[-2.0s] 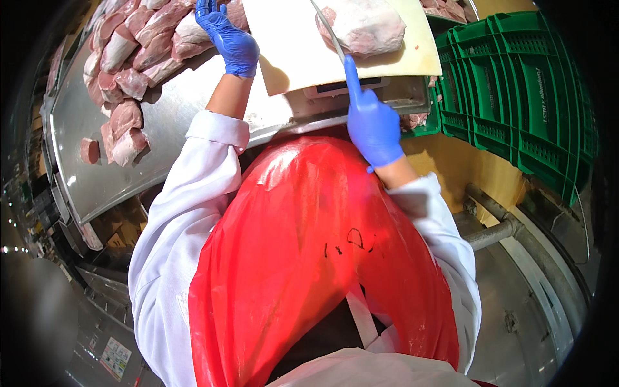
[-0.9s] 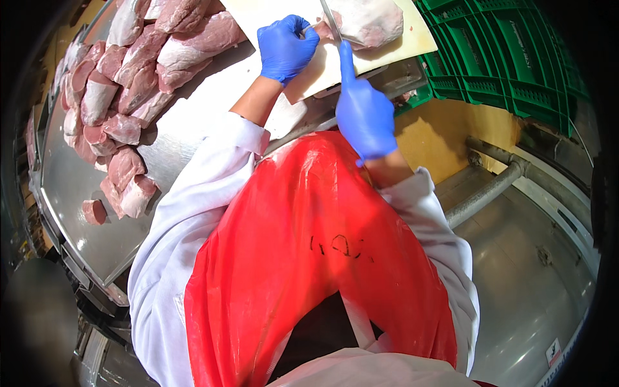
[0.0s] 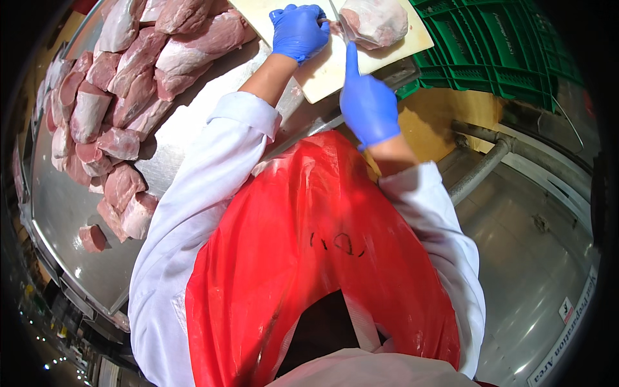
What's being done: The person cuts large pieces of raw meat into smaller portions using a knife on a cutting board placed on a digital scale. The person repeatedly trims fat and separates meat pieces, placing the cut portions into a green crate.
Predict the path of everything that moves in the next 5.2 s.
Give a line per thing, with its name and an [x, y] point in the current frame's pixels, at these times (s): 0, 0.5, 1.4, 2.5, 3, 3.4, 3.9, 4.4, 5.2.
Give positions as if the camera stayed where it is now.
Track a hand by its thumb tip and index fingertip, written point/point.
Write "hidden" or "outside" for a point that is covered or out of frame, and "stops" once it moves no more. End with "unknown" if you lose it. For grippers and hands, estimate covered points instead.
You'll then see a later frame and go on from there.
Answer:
large knife with black handle: [346, 35] [424, 119] [463, 79] [399, 76] [357, 27] [382, 48] [414, 45] [382, 50] [452, 72]
round chunk of raw meat: [373, 21] [389, 24] [404, 33] [371, 31] [367, 14] [365, 22] [363, 24] [366, 25] [377, 23]
left hand: [326, 23]/[320, 21] outside [385, 33]/[386, 14] [335, 58]/[316, 56] [345, 47]/[342, 50] [348, 51]/[348, 54] [343, 50]/[335, 50] [346, 55]/[343, 56] [448, 13]/[438, 1]
right hand: [356, 85]/[359, 47] [422, 150]/[437, 118] [459, 96]/[470, 74] [426, 97]/[415, 78] [375, 35]/[354, 4] [432, 69]/[394, 43] [441, 63]/[410, 36] [437, 70]/[403, 56] [445, 99]/[460, 79]

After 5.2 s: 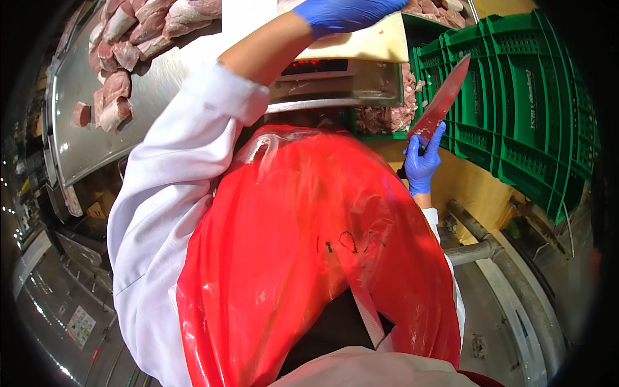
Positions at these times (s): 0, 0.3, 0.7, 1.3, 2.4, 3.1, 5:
large knife with black handle: [435, 111] [448, 154] [450, 164] [316, 12] [320, 15] [326, 59] [436, 139]
round chunk of raw meat: [317, 10] [317, 8] [320, 9] outside outside outside outside
left hand: [401, 0]/outside [287, 23]/outside [313, 44]/outside [220, 6]/outside [256, 14]/[248, 12] outside outside
right hand: [413, 138]/[443, 124] [424, 166]/[453, 161] [426, 171]/[454, 170] [336, 43]/[326, 4] [339, 46]/[330, 2] [356, 113]/[337, 60] [419, 169]/[445, 150]

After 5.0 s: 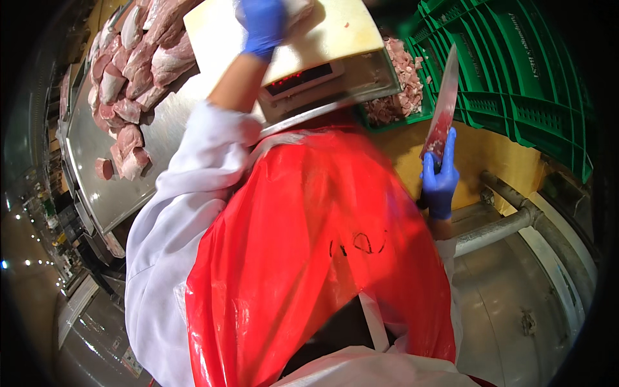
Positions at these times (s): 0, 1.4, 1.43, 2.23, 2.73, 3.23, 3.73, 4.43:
large knife with black handle: [441, 121] [334, 57] [321, 52] [338, 91] [425, 103] [385, 34] [259, 27] [249, 33]
long fat-covered meat loin: [134, 164] [133, 162] [134, 163] [151, 130] [288, 20] [289, 20] [296, 16] [290, 17]
left hand: outside [149, 150]/[131, 162] [150, 153]/[131, 165] [141, 130]/[149, 117] [285, 40]/outside [257, 39]/[244, 37] [250, 42]/[251, 44] [251, 44]/[250, 46]
right hand: [431, 156]/[453, 130] [334, 87]/[348, 45] [324, 85]/[335, 42] [330, 133]/[352, 95] [404, 136]/[436, 111] [374, 69]/[391, 41] [276, 41]/[260, 7] [276, 49]/[246, 21]

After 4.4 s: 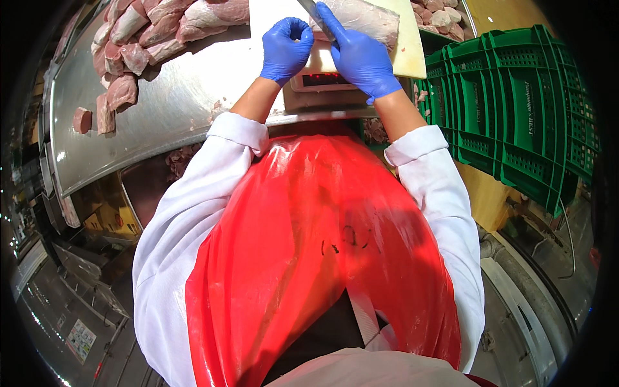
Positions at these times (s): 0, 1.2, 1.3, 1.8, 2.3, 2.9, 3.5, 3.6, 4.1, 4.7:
large knife with black handle: [319, 19] [357, 70] [369, 83] [334, 27] [340, 114] [361, 14] [350, 12] [377, 18] [338, 19] [326, 13]
long fat-covered meat loin: [358, 21] [352, 22] [355, 23] [353, 19] [353, 20] [342, 27] [361, 26] [366, 32] [376, 30] [366, 26]
long thin meat trimming: hidden [304, 39] [302, 39] [297, 39] [297, 39] [305, 38] [321, 32] [331, 37] [323, 10] [310, 9]
left hand: [308, 30]/[305, 31] [294, 43]/[290, 45] [289, 47]/[284, 48] [272, 19]/[266, 17] [329, 18]/[320, 15] [325, 10]/[325, 6] [335, 2]/outside [341, 5]/[341, 4] [330, 0]/[331, 2] outside
right hand: [336, 43]/[324, 7] [403, 120]/[377, 81] [400, 124]/[384, 86] [328, 53]/[349, 21] [326, 148]/[354, 112] [354, 3]/outside [334, 15]/[361, 5] [364, 6]/[373, 8] [323, 23]/[344, 13] [326, 47]/[335, 7]

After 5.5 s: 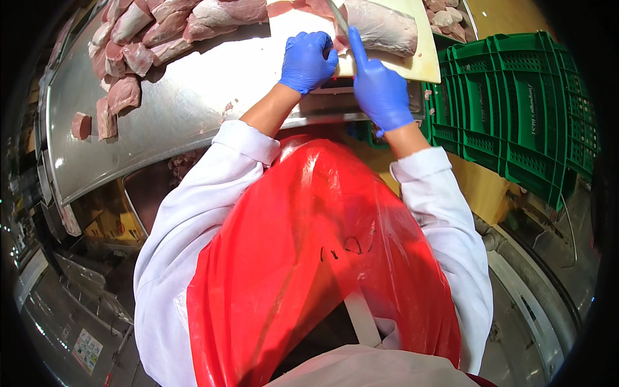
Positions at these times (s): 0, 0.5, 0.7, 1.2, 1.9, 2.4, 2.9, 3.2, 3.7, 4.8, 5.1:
large knife with black handle: [344, 29] [395, 97] [364, 28] [354, 65] [341, 33] [350, 33] [404, 111] [468, 125] [474, 114] [440, 36] [401, 28]
long thin meat trimming: [317, 9] [317, 8] [316, 7] [319, 11] [331, 34] [331, 40] [297, 19] [327, 1] hidden hidden hidden
left hand: [335, 51]/[328, 50] [319, 35]/[311, 25] [339, 58]/[336, 53] [331, 49]/[325, 48] [322, 26]/[321, 24] [333, 53]/[326, 45] [285, 8]/[274, 10] outside outside [350, 35]/[329, 22] [352, 39]/[343, 39]
right hand: [366, 74]/[356, 33] [405, 137]/[407, 94] [369, 71]/[378, 30] [368, 124]/[365, 76] [354, 81]/[358, 41] [375, 86]/[360, 35] [431, 152]/[419, 112] [463, 153]/[481, 125] [458, 133]/[481, 113] [432, 40]/[445, 16] [404, 42]/[414, 6]

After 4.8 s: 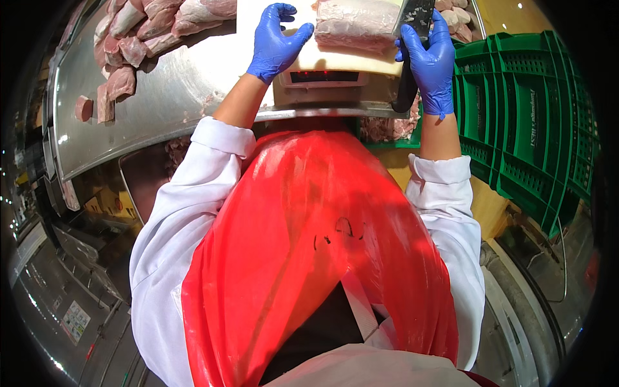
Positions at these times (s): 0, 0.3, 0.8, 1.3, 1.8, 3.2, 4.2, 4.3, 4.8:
large knife with black handle: [414, 24] [365, 16] [353, 64] [343, 27] [341, 42] [321, 20] [349, 76] [359, 92] [340, 47]
small meat trimming: hidden hidden [321, 48] [310, 40] [310, 40] [332, 45] [305, 44] stops
left hand: [315, 28]/[296, 15] [320, 31]/[312, 32] [302, 36]/[298, 39] [293, 31]/[284, 23] [282, 24]/[272, 19] [319, 40]/[316, 43] [296, 5]/[286, 6] [324, 16]/[310, 12] [310, 19]/[308, 21]
right hand: [403, 28]/[423, 2] [368, 31]/outside [397, 111]/[369, 71] [352, 58]/[352, 22] [385, 85]/[356, 52] [362, 64]/[341, 28] [359, 134]/[362, 93] [363, 139]/[373, 102] [341, 101]/[348, 60]

